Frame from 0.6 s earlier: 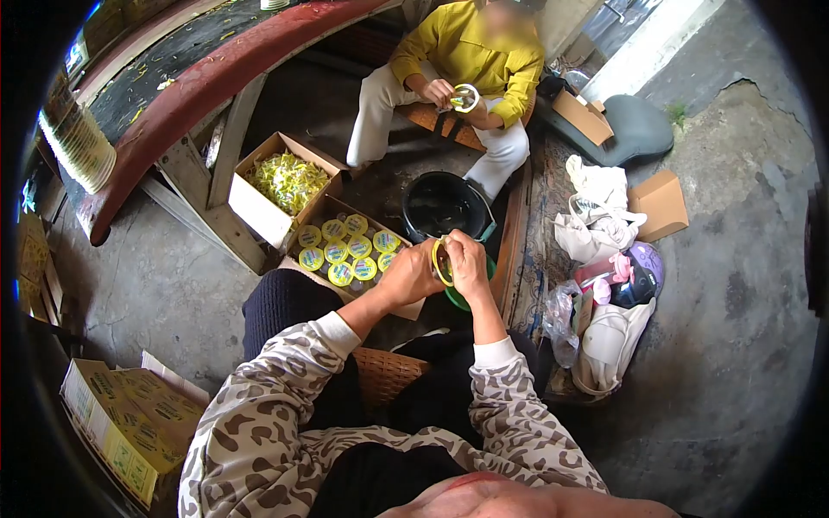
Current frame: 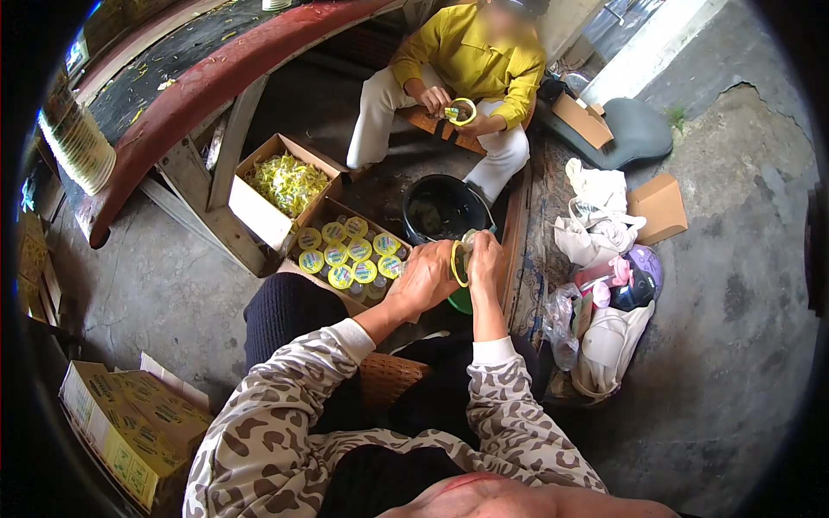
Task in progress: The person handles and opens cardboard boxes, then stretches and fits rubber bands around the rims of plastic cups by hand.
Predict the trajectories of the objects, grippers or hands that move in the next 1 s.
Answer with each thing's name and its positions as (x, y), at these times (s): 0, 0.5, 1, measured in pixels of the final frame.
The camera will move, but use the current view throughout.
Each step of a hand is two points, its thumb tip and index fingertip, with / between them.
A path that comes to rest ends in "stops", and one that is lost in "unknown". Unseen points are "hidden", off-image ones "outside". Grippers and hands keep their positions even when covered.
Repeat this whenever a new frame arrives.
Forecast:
plastic cup with yellow rim: (456, 263) (462, 279) (436, 259)
yellow plastic lid film: (468, 246) (479, 246) (492, 247)
left hand: (461, 271)/(454, 255) (462, 282)/(459, 257) (443, 272)/(429, 243)
right hand: (482, 233)/(474, 241) (524, 236)/(515, 240) (477, 242)/(484, 230)

